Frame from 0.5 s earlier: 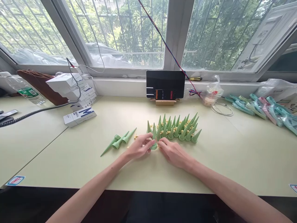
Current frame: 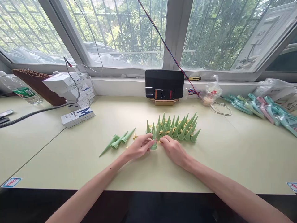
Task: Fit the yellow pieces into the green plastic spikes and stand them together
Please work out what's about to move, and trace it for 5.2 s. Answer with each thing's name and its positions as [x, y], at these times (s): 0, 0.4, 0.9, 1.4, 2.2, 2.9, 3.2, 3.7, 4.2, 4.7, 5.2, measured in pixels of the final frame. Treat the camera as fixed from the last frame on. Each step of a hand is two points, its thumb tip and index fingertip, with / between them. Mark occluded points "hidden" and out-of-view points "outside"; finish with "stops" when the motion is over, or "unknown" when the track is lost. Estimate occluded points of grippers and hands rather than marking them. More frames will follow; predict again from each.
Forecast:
left hand: [156, 140]/[154, 145] [155, 140]/[151, 145] [156, 141]/[152, 146] [158, 143]/[153, 146] [156, 139]/[153, 142] [159, 144]/[157, 147] [159, 143]/[156, 146] [157, 141]/[154, 145] [158, 142]/[157, 146] [159, 144]/[161, 146] [158, 142]/[156, 145]
right hand: [162, 143]/[159, 145] [162, 144]/[158, 145] [161, 144]/[159, 145] [161, 143]/[160, 145] [160, 145]/[161, 143] [162, 143]/[167, 151] [163, 142]/[165, 148] [162, 144]/[160, 142] [162, 144]/[163, 150] stops

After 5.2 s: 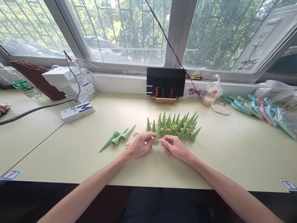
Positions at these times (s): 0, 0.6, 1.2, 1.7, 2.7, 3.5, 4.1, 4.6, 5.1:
green plastic spike: [157, 138] [158, 137] [157, 139] [158, 140] [157, 139] [159, 140] [160, 143] [158, 145] [157, 145]
left hand: [158, 139]/[156, 142] [159, 141]/[157, 141] [158, 140]/[156, 142] [159, 143]/[157, 143] [159, 142]/[156, 144] [160, 143]/[160, 144] [158, 143]/[162, 142] [158, 141]/[160, 134] [159, 142]/[160, 137]

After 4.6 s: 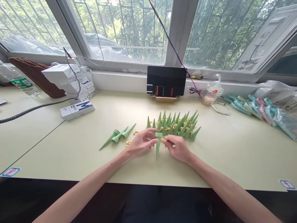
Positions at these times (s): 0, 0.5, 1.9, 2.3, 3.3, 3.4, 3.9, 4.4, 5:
green plastic spike: [158, 144] [157, 144] [157, 145] [157, 145] [157, 143] [158, 141] [154, 136] stops
left hand: [158, 140]/[160, 132] [159, 141]/[159, 136] [159, 140]/[158, 138] [160, 140]/[157, 138] [157, 136]/[158, 134] [156, 138]/[159, 133] [157, 141]/[153, 145] [156, 139]/[155, 135] [159, 150]/[152, 154]
right hand: [163, 141]/[165, 147] [161, 142]/[165, 150] [160, 143]/[166, 150] [160, 142]/[166, 150] [160, 139]/[164, 148] [162, 138]/[165, 148] [163, 135]/[164, 144] [165, 137]/[165, 140] [163, 140]/[162, 140]

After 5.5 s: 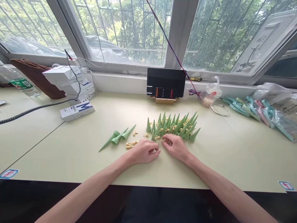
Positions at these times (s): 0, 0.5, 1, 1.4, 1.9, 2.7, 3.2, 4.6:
small yellow plastic peg: [163, 140] [163, 143] [162, 146] [160, 144] [162, 141] [163, 139] stops
left hand: [159, 151]/[151, 155] [158, 149]/[153, 154] [160, 149]/[156, 153] [159, 145]/[154, 152] [158, 145]/[159, 147] [153, 137]/[151, 134] [156, 140]/[148, 143] [156, 135]/[155, 140]
right hand: [163, 142]/[162, 142] [163, 143]/[162, 146] [161, 140]/[162, 147] [161, 142]/[161, 144] [163, 137]/[165, 143] [164, 136]/[166, 141] stops

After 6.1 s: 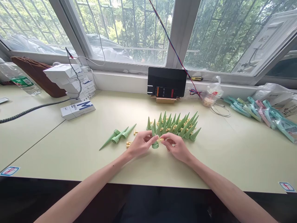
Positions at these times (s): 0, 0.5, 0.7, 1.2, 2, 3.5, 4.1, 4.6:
left hand: [158, 136]/[155, 143] [159, 137]/[155, 143] [160, 138]/[156, 143] [159, 137]/[155, 143] [159, 136]/[155, 143] [160, 140]/[158, 144] [160, 139]/[158, 142] [158, 144]/[158, 143]
right hand: [162, 141]/[160, 140] [162, 141]/[161, 143] [162, 141]/[161, 144] [162, 141]/[161, 143] [162, 140]/[162, 145] [161, 142]/[166, 152] [161, 142]/[161, 144] [161, 142]/[163, 146]

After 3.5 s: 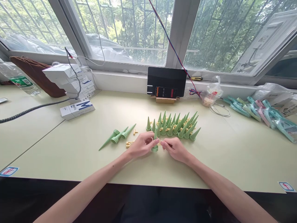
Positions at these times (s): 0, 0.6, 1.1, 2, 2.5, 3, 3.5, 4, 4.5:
right hand: [161, 142]/[165, 152] [161, 142]/[161, 144] [161, 142]/[163, 146] [160, 143]/[160, 143] [161, 143]/[163, 148] [162, 142]/[168, 151] [160, 143]/[161, 147] [162, 144]/[164, 150] [162, 144]/[169, 150]

